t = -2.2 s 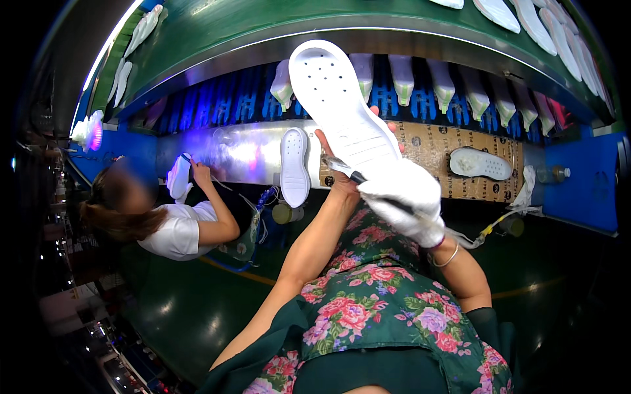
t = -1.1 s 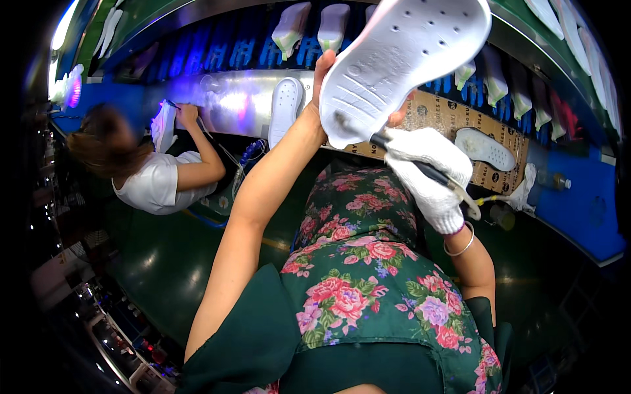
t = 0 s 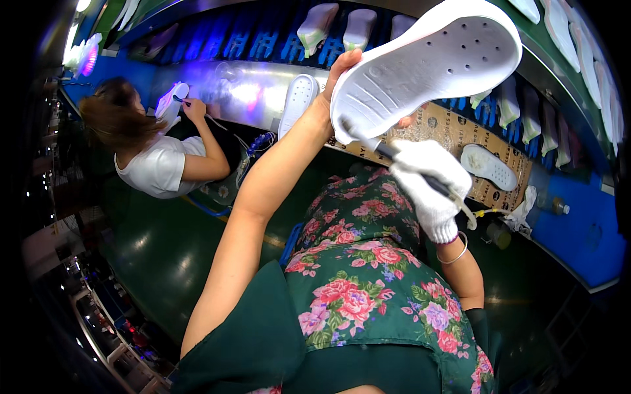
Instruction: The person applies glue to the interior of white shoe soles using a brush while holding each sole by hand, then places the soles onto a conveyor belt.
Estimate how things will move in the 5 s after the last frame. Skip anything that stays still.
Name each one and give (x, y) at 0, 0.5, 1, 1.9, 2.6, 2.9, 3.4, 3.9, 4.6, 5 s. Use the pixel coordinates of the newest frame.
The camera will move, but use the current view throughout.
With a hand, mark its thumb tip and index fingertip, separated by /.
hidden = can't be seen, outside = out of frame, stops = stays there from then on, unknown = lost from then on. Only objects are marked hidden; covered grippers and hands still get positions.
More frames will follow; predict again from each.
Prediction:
white shoe sole: (424, 71) (395, 114) (330, 73) outside outside stops
white shoe sole: (298, 103) (298, 103) (298, 103) (298, 103) (296, 115) outside outside outside stops
glue brush with feed tube: (383, 149) (451, 76) (446, 169) (417, 162) (428, 161) (426, 157) (424, 156) (426, 155) (424, 152) (440, 164)
left hand: (344, 45)/(423, 60) (349, 102)/(407, 110) (264, 113)/(357, 70) outside (310, 118)/(278, 94) (290, 20)/outside outside outside outside outside
right hand: (387, 178)/(388, 165) (449, 105)/(448, 94) (451, 186)/(456, 174) (424, 173)/(430, 162) (438, 168)/(441, 160) (435, 165)/(439, 156) (432, 165)/(436, 156) (434, 163)/(438, 155) (435, 160)/(436, 150) (452, 173)/(453, 164)

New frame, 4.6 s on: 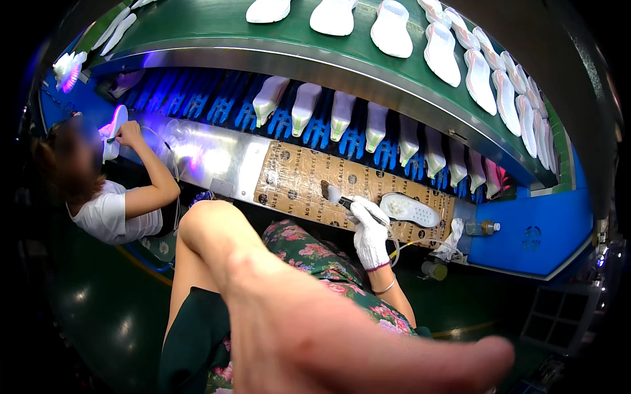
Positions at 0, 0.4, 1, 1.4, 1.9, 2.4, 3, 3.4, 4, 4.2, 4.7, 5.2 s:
white shoe sole: hidden hidden hidden hidden hidden (82, 45) (82, 45) (82, 45) (82, 45) (82, 45) (171, 13) (187, 76)
glue brush with feed tube: (344, 202) (361, 212) (366, 208) (371, 208) (359, 199) (352, 198) (365, 203) (364, 198) (365, 199) (366, 200) (365, 196) (376, 185)
left hand: (439, 367)/(448, 371) (463, 354)/(465, 360) (451, 388)/outside outside outside outside (246, 190)/(226, 185) (250, 51)/(246, 44) (260, 48)/(248, 31) (254, 48)/(243, 30) (198, 40)/(193, 37) (143, 103)/(137, 101)
right hand: (354, 208)/(355, 199) (372, 218)/(373, 210) (375, 215)/(376, 207) (378, 212)/(378, 204) (368, 201)/(368, 193) (364, 203)/(365, 195) (376, 204)/(375, 196) (376, 197)/(375, 191) (377, 201)/(376, 194) (378, 202)/(377, 196) (376, 198)/(376, 191) (389, 187)/(386, 180)

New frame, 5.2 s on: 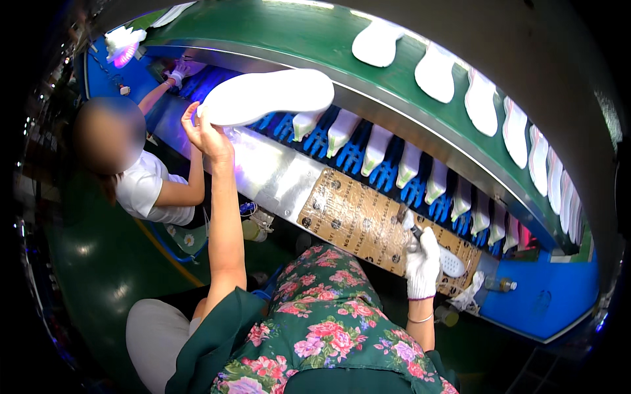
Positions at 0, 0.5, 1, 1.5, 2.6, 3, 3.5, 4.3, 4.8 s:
white shoe sole: (266, 97) (355, 254) (380, 236) (387, 233) (363, 189) (349, 170) (348, 169) (365, 200) (366, 199)
glue brush with feed tube: (416, 231) (390, 227) (390, 221) (387, 213) (355, 217) (332, 223) (328, 232) (324, 238) (331, 244)
left hand: (209, 106)/(202, 102) (354, 207)/(367, 211) (333, 202)/(388, 229) (349, 207)/(387, 214) (308, 169)/(366, 192) (295, 155)/(353, 185) (296, 144)/(354, 169) (368, 176)/(375, 196) (374, 176)/(371, 194)
right hand: (427, 236)/(425, 228) (402, 236)/(406, 222) (395, 235)/(401, 223) (380, 237)/(384, 224) (355, 241)/(351, 229) (333, 246)/(330, 236) (334, 251)/(333, 241) (331, 258)/(329, 248) (343, 254)/(342, 243)

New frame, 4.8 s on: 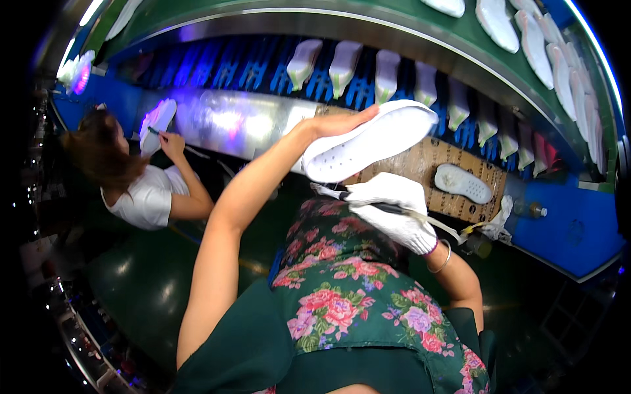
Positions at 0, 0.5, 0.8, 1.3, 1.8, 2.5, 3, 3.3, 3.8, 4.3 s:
white shoe sole: (370, 141) (372, 145) (366, 149) (367, 136) (375, 133) (368, 123) (371, 123) (373, 125) (370, 116) (360, 101)
glue brush with feed tube: (344, 196) (389, 153) (379, 169) (383, 142) (379, 141) (364, 141) (376, 136) (388, 132) (376, 147) (385, 149)
left hand: (379, 107)/(382, 126) (360, 138)/(380, 139) (326, 135)/(369, 130) (330, 135)/(387, 125) (347, 148)/(392, 143) (338, 133)/(396, 130) (342, 133)/(397, 133) (348, 133)/(397, 130) (329, 120)/(392, 117) (321, 106)/(390, 107)
right hand: (360, 205)/(356, 194) (396, 166)/(396, 156) (387, 188)/(390, 177) (387, 179)/(391, 158) (384, 170)/(390, 152) (367, 174)/(381, 145) (377, 170)/(380, 148) (387, 166)/(393, 151) (385, 173)/(390, 158) (387, 178)/(389, 166)

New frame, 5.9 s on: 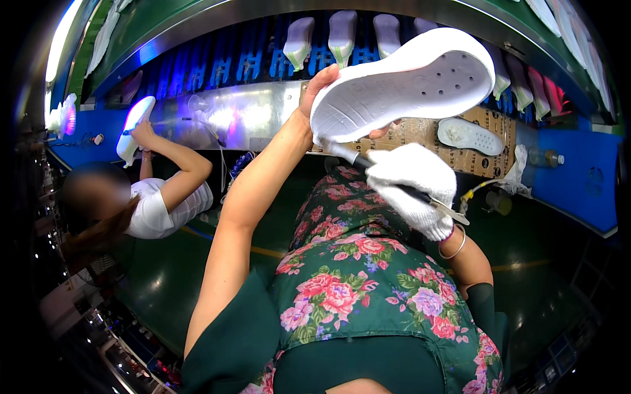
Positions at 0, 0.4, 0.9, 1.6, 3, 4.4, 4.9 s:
white shoe sole: (404, 87) (404, 74) (372, 72) (246, 30) outside outside outside
glue brush with feed tube: (362, 162) (369, 147) (387, 127) (417, 137) (390, 144) (395, 144) (396, 145)
left hand: (321, 61)/(393, 75) (327, 51)/(398, 63) (323, 63)/(380, 63) (188, 84)/(283, 20) outside outside outside
right hand: (372, 187)/(368, 176) (375, 175)/(375, 162) (399, 143)/(399, 128) (424, 147)/(427, 132) (398, 152)/(400, 141) (405, 152)/(407, 141) (406, 154)/(409, 143)

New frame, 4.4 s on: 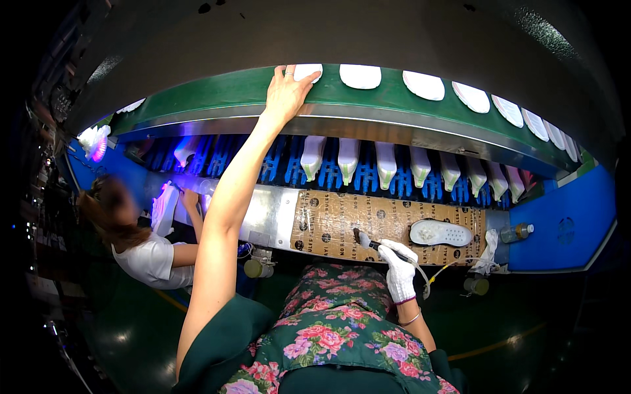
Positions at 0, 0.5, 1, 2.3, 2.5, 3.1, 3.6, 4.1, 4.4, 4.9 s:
white shoe sole: hidden hidden hidden hidden hidden (137, 100) (137, 100) (136, 106) (135, 110) (145, 114)
glue brush with feed tube: (374, 244) (375, 245) (376, 246) (383, 239) (387, 242) (393, 239) (400, 220) (395, 219) (389, 223) (386, 222)
left hand: (308, 83)/(318, 71) (310, 85)/(316, 73) (314, 87)/(315, 76) (317, 82)/(319, 67) (319, 82)/(320, 71) (272, 98)/(266, 85) (208, 96)/(199, 92) (160, 100)/(150, 106) (151, 104)/(146, 106) (160, 130)/(151, 135)
right hand: (381, 250)/(384, 242) (383, 252)/(385, 243) (384, 253)/(386, 243) (390, 243)/(392, 235) (394, 246)/(396, 238) (400, 241)/(400, 233) (409, 219)/(409, 213) (397, 231)/(389, 210) (391, 226)/(383, 203) (393, 227)/(391, 218)

